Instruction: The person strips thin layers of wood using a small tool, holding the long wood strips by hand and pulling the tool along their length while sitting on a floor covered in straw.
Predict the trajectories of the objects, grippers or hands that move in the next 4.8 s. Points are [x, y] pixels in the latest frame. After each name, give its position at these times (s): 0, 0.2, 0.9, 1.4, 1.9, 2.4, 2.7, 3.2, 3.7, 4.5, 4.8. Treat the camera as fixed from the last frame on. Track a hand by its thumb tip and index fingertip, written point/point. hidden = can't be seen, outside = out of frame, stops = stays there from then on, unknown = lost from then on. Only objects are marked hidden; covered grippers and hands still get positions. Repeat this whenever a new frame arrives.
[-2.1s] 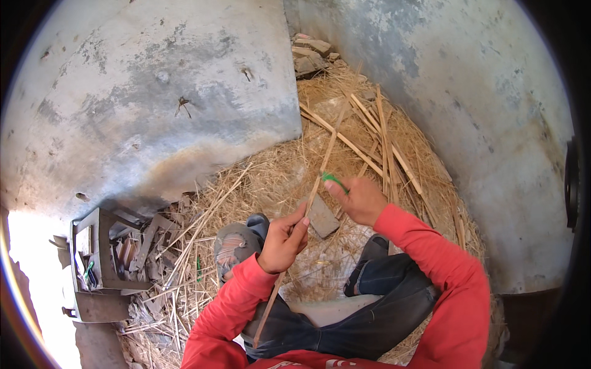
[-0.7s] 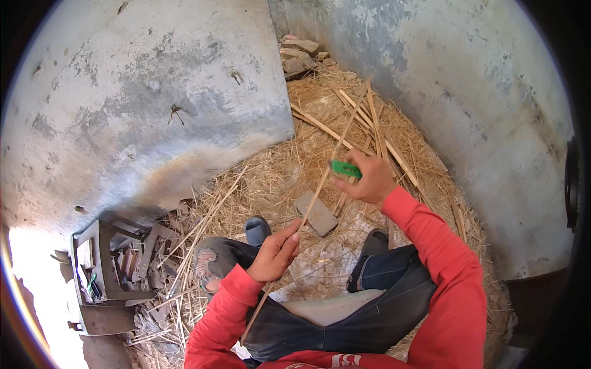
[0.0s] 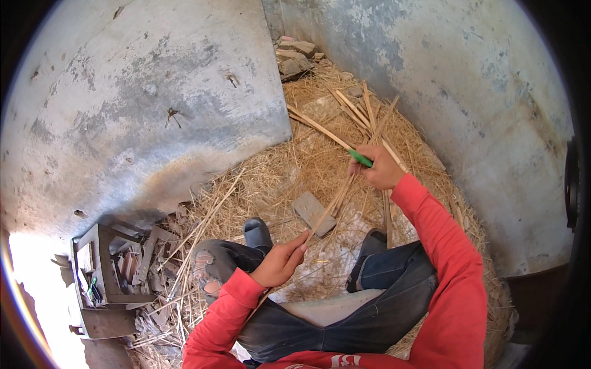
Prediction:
long wood strip: [325, 214] [316, 218] [297, 207] [306, 217] [301, 210] [299, 213] [303, 216] [316, 224] [325, 214] [297, 218] [292, 222]
green utility knife: [361, 159] [379, 135] [311, 216] [345, 165] [338, 162] [346, 162] [350, 163] [368, 141] [371, 139] [319, 200] [315, 195]
left hand: [304, 249]/[308, 233] [302, 243]/[311, 230] [293, 222]/[304, 212] [300, 232]/[313, 221] [286, 231]/[304, 225] [283, 232]/[303, 227] [290, 235]/[306, 228] [304, 246]/[316, 235] [307, 248]/[320, 237] [302, 221]/[303, 202] [296, 218]/[303, 203]
right hand: [352, 168]/[353, 166] [359, 147]/[359, 150] [306, 223]/[325, 224] [334, 174]/[347, 175] [330, 168]/[347, 168] [338, 168]/[348, 162] [339, 169]/[340, 152] [353, 149]/[355, 150] [352, 145]/[352, 148] [312, 206]/[325, 208] [310, 202]/[329, 199]

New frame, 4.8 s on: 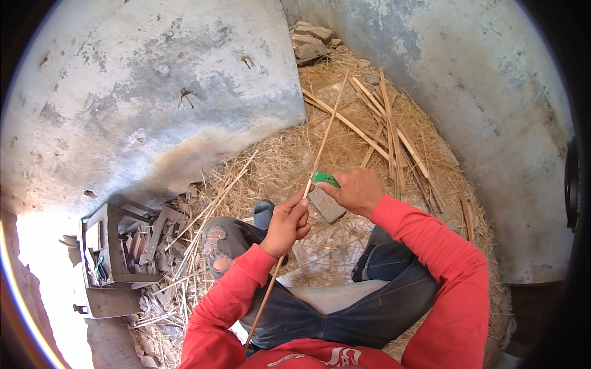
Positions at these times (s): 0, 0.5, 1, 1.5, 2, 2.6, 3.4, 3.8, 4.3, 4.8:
long wood strip: [302, 205] [304, 206] [313, 206] [320, 202] [307, 205] [309, 221] [297, 207] [323, 237] [290, 208] [295, 207]
green utility knife: [326, 179] [353, 157] [357, 145] [360, 145] [327, 193] [323, 194] [318, 195] [318, 196] [317, 199] [314, 213]
left hand: [306, 201]/[313, 187] [306, 208]/[318, 197] [314, 214]/[322, 199] [315, 214]/[329, 206] [312, 206]/[319, 199] [306, 225]/[317, 221] [299, 206]/[308, 192] [304, 245]/[314, 226] [289, 213]/[299, 197] [293, 216]/[305, 201]
right hand: [321, 186]/[340, 183] [337, 167]/[350, 160] [335, 155]/[340, 161] [337, 157]/[342, 162] [321, 198]/[335, 203] [364, 138]/[380, 153] [313, 200]/[336, 201] [393, 106]/[400, 130] [311, 202]/[335, 203] [308, 220]/[329, 215]

